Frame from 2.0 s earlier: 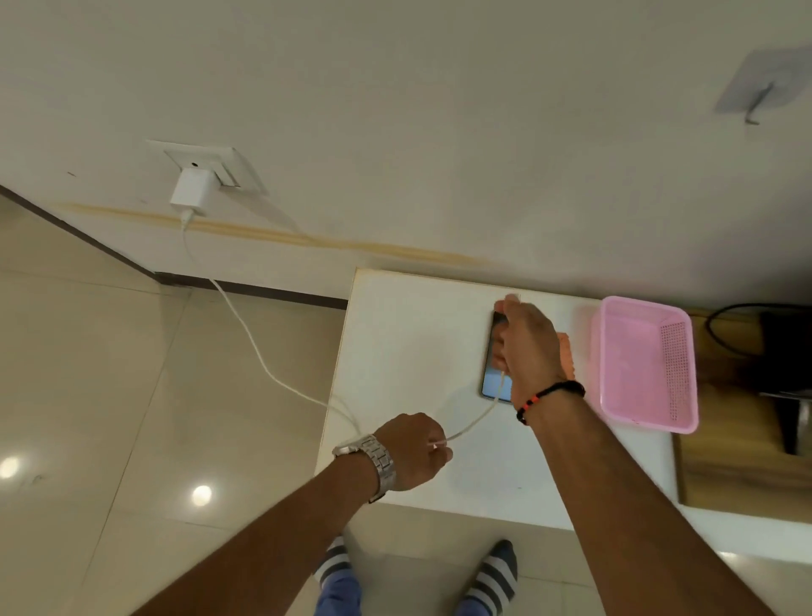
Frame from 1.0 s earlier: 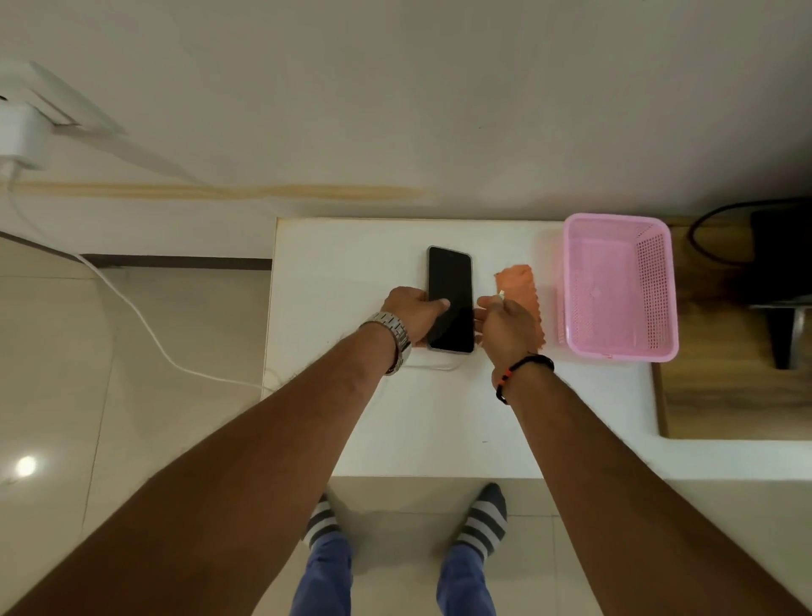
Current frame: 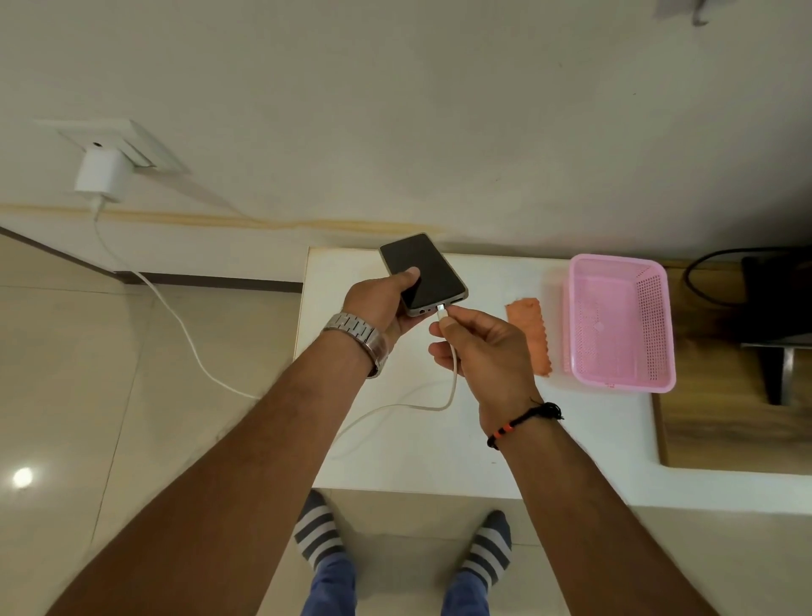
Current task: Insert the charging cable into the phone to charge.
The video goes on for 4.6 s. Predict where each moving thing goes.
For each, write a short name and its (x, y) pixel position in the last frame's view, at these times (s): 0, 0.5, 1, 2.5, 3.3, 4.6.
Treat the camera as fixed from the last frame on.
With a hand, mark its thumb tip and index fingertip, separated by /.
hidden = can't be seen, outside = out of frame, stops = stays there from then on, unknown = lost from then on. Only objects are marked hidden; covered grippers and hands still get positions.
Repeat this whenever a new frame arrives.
black smartphone: (424, 273) (413, 260) (382, 261) (353, 309) (346, 307) (395, 308)
white charging cable: (241, 394) (239, 396) (225, 387) (235, 385) stops
left hand: (418, 276)/(411, 281) (408, 268)/(407, 272) (373, 267)/(373, 270) (333, 310)/(331, 308) (325, 310)/(322, 308) (365, 334)/(370, 324)
right hand: (444, 322)/(441, 309) (435, 321)/(436, 315) (410, 337)/(398, 348) (363, 318)/(367, 312) (357, 304)/(368, 299) (420, 310)/(423, 297)

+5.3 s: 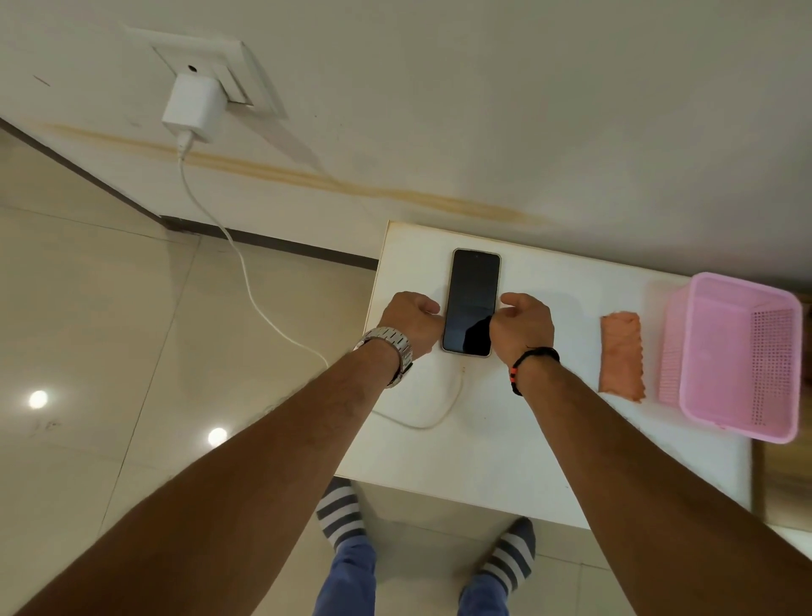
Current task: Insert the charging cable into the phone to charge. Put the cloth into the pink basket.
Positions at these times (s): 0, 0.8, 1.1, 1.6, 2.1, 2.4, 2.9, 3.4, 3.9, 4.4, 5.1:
white charging cable: (302, 347) (302, 347) (302, 347) (302, 347) (290, 361) (287, 361) (299, 360) stops
left hand: (434, 323)/(438, 310) (226, 183)/(245, 176) (113, 124)/(129, 111) (165, 136)/(182, 155) (180, 111)/(186, 135) (178, 112)/(185, 139) (150, 105)/(182, 112) (142, 99)/(179, 103) (128, 101)/(153, 106) (341, 248)/(361, 267) (402, 346)/(414, 360)
right hand: (502, 315)/(505, 299) (333, 207)/(323, 189) (263, 160)/(253, 139) (206, 175)/(201, 193) (193, 170)/(184, 182) (186, 170)/(186, 181) (256, 172)/(251, 135) (263, 173)/(251, 107) (252, 204)/(249, 181) (400, 306)/(391, 288) (519, 395)/(509, 384)

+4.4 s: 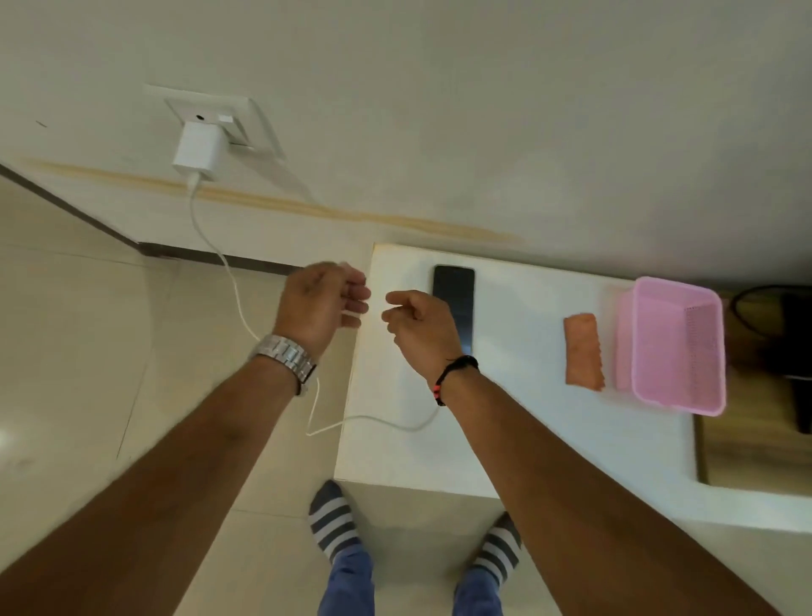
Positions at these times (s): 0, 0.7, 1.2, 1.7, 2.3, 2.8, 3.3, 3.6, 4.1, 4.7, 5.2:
white charging cable: (316, 385) (316, 385) (316, 385) (306, 379) (304, 411) (303, 418) (302, 419) (299, 418) (307, 407) (298, 422) (308, 398)
left hand: (344, 269)/(361, 284) (398, 354)/(409, 365) (396, 412)/(396, 398) (378, 444)/(386, 432) (409, 484)/(409, 480) (429, 490)/(421, 501) (431, 492)/(422, 509) (437, 496)/(430, 504) (435, 496)/(396, 499) (424, 508)/(425, 493) (404, 490)/(383, 490)
right hand: (397, 318)/(387, 302) (503, 391)/(494, 381) (466, 418)/(463, 421) (425, 431)/(425, 446) (433, 443)/(439, 447) (442, 433)/(448, 433) (434, 418)/(440, 417) (437, 421)/(440, 420) (435, 424)/(446, 424) (453, 435)/(453, 429) (442, 435)/(455, 431)

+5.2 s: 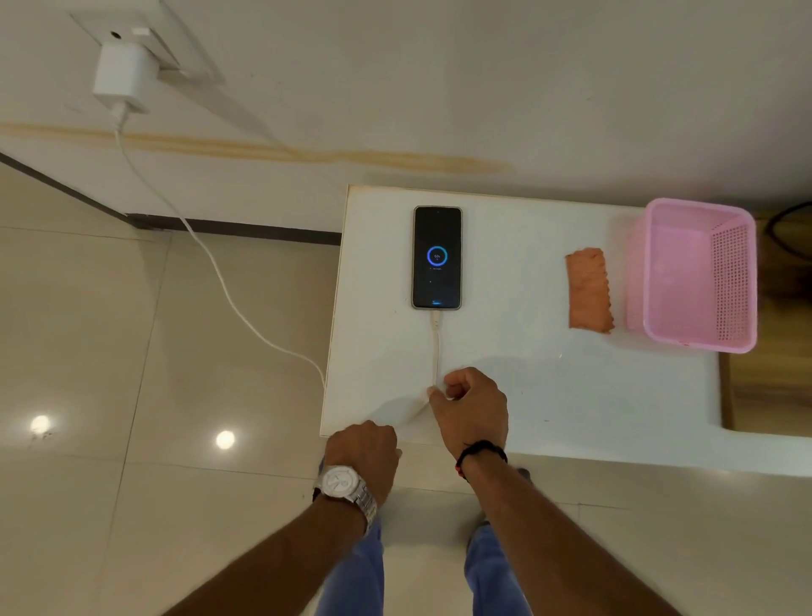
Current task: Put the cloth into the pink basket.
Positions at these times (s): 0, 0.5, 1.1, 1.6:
white charging cable: (279, 349) (281, 344) (282, 314) (282, 314)
left hand: (395, 444)/(374, 444) (408, 437)/(373, 436) (508, 366)/(496, 376) (590, 269)/(581, 248)
right hand: (431, 385)/(445, 381) (431, 380)/(445, 379) (526, 357)/(525, 364) (611, 318)/(619, 321)

